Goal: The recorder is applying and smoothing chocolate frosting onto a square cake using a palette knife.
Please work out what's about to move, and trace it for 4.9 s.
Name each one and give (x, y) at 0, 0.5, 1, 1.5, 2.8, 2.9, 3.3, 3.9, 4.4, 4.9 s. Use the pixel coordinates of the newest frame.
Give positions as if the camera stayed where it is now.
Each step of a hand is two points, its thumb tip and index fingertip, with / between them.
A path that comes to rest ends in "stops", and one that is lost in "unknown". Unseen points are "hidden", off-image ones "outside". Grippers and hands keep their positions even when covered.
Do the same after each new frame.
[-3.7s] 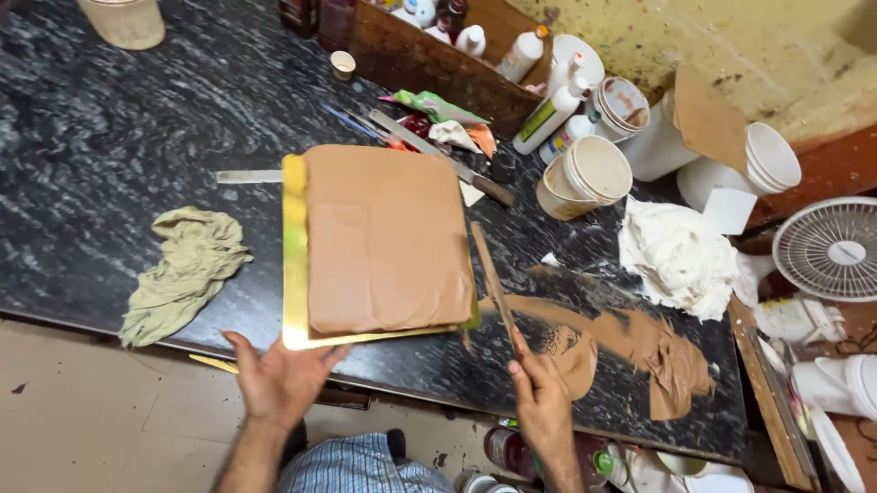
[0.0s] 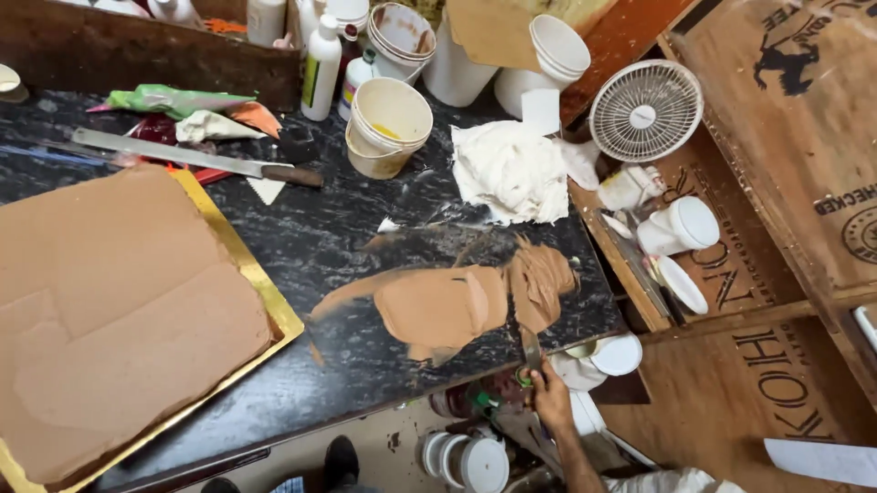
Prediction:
square chocolate cake on gold board: (116, 329) (189, 293) (244, 279) (161, 272) (154, 231) (136, 252) (127, 283) (102, 267) (126, 264) (116, 241)
blue-handled palette knife: (529, 342) (407, 385) (497, 343) (455, 344) (340, 207) (325, 189) outside outside (343, 283) (509, 304)
left hand: outside/(5, 364) (70, 365)/(119, 345) (127, 346)/(161, 325) (56, 364)/(81, 338) (64, 307)/(87, 286) (62, 312)/(90, 291) (86, 311)/(105, 294) (87, 309)/(99, 292) (76, 304)/(99, 286) (23, 327)/(54, 312)
right hand: (529, 373)/(532, 355) (421, 413)/(430, 390) (479, 367)/(501, 355) (455, 375)/(444, 384) unknown

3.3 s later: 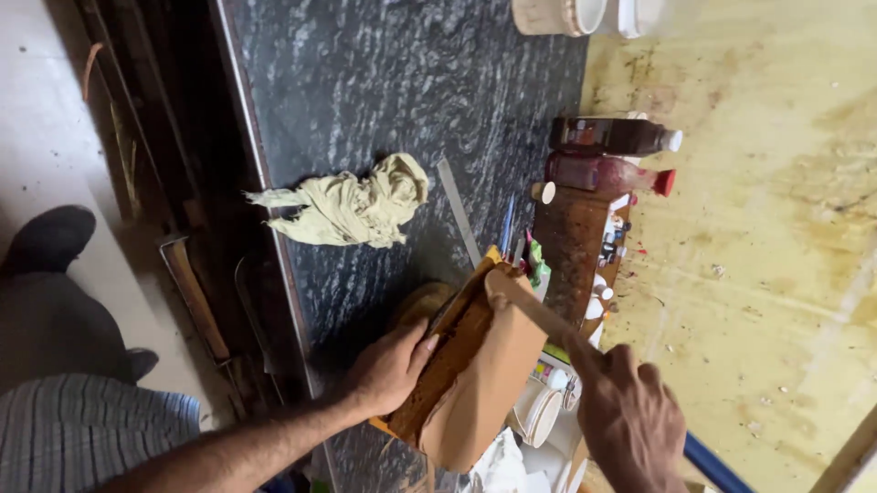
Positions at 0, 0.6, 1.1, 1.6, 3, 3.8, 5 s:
square chocolate cake on gold board: (473, 373) (479, 350) (481, 360) (464, 310) (513, 353) (498, 336) (497, 347)
blue-handled palette knife: (575, 345) (572, 309) (445, 462) outside outside (543, 360) (515, 410)
left hand: (431, 340)/(424, 320) (432, 338)/(425, 317) (434, 329)/(427, 312) (412, 303)/(408, 298) (430, 333)/(436, 320) (432, 346)/(446, 338) (446, 295)/(451, 295)
right hand: (595, 382)/(563, 332) (593, 350)/(567, 301) outside/(516, 461) outside outside/(581, 485) (579, 398)/(545, 358) (559, 436)/(532, 409)

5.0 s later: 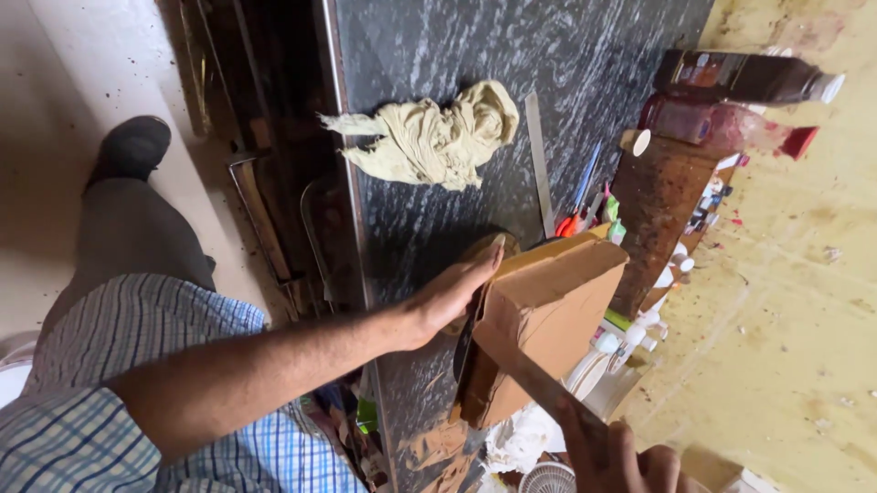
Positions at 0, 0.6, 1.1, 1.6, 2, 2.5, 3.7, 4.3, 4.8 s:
square chocolate cake on gold board: (541, 322) (549, 342) (568, 349) (565, 364) (549, 360) (551, 340) (521, 335) (517, 319) (517, 313)
blue-handled palette knife: (548, 392) outside outside (388, 480) (406, 455) outside (596, 385) (569, 347) (599, 323)
left hand: (494, 254)/(496, 248) (502, 304)/(501, 276) (546, 422)/(515, 335) (538, 426)/(514, 340) (520, 425)/(499, 342) (495, 370)/(507, 364) (501, 250)/(522, 256) (484, 229)/(515, 245) (486, 233)/(492, 233)
right hand: (594, 431)/(569, 396) outside outside outside/(384, 481) (368, 478)/(403, 465) outside (619, 429)/(614, 385) (600, 390)/(583, 351) (630, 370)/(604, 312)

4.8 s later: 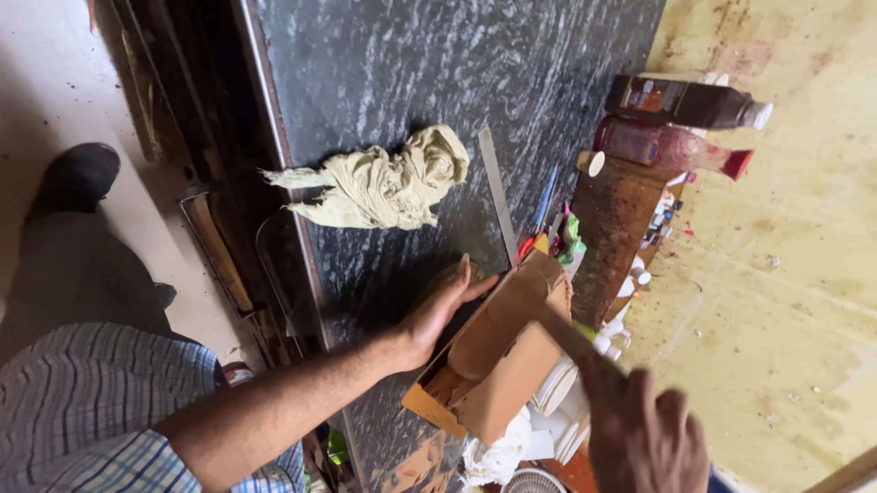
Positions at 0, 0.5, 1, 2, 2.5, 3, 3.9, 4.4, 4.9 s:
square chocolate cake on gold board: (500, 345) (513, 353) (499, 376) (541, 424) (536, 423) (510, 386) (491, 379) (500, 385) (503, 397)
blue-handled palette knife: (582, 353) hidden hidden outside outside (546, 417) (554, 398) (504, 457) outside
left hand: (463, 266)/(470, 263) (491, 269)/(510, 274) (385, 395)/(383, 369) outside/(493, 433) (438, 407)/(462, 393) (415, 344)/(454, 363) (418, 330)/(460, 351) (432, 311)/(466, 324) (451, 408)/(437, 357)

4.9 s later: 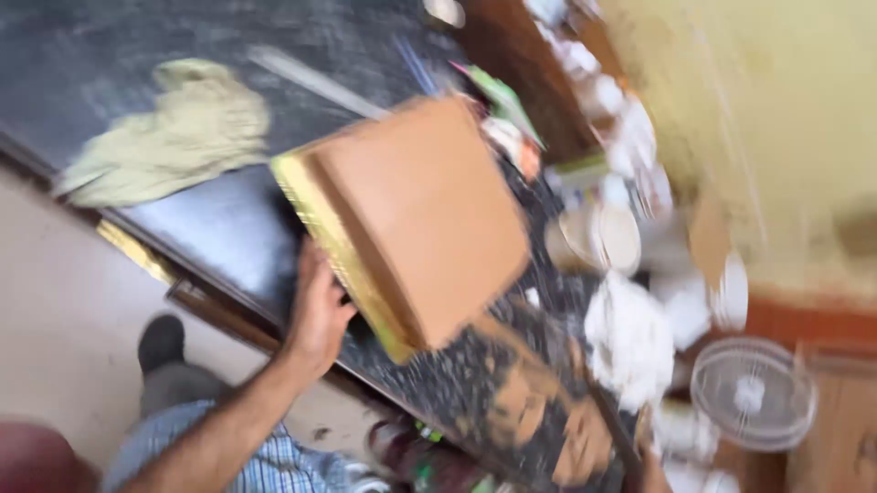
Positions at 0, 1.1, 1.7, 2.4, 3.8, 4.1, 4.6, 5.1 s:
square chocolate cake on gold board: (414, 222) (409, 228) (446, 248) (413, 192) (425, 249) (413, 252) (420, 237) (444, 232)
blue-handled palette knife: (610, 418) (595, 430) (540, 444) (480, 460) (502, 221) (494, 222) (468, 161) (458, 295)
left hand: (320, 251)/(323, 226) (334, 258)/(319, 227) (357, 247)/(342, 216) (327, 226)/(325, 200) (378, 230)/(378, 200) (377, 228)/(380, 199) (379, 229)/(379, 199) (386, 220)/(387, 193)
right hand: (593, 452)/(606, 407) (581, 444)/(592, 434) (526, 485)/(531, 467) (496, 484)/(484, 472) (566, 251)/(518, 216) (551, 244)/(500, 219) (513, 200)/(475, 170) (502, 296)/(470, 272)

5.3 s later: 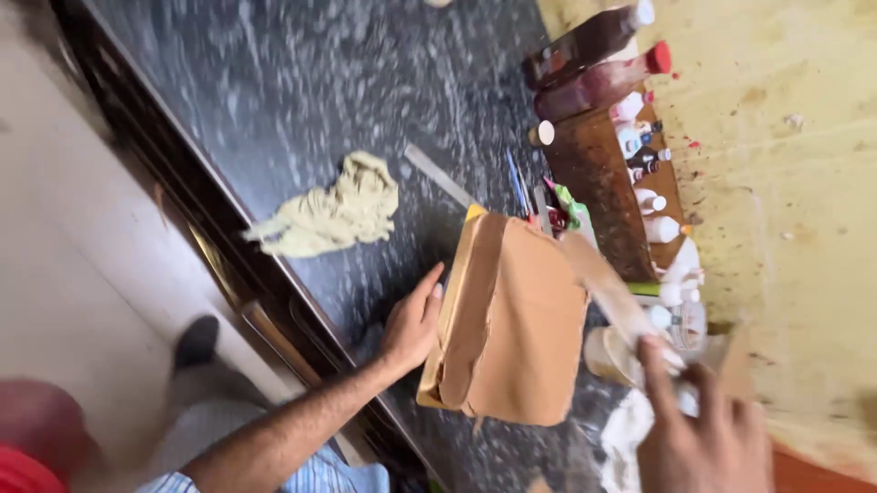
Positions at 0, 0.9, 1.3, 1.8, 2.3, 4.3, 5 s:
square chocolate cake on gold board: (510, 318) (571, 345) (440, 272) (452, 256) (415, 258) (527, 324) (521, 295)
blue-handled palette knife: (630, 318) (556, 487) outside outside outside outside outside
left hand: (438, 288)/(438, 258) (478, 402)/(455, 331) (352, 329)/(364, 319) (373, 294)/(376, 286) (313, 247)/(334, 249) (417, 329)/(443, 325) (445, 316)/(467, 302)

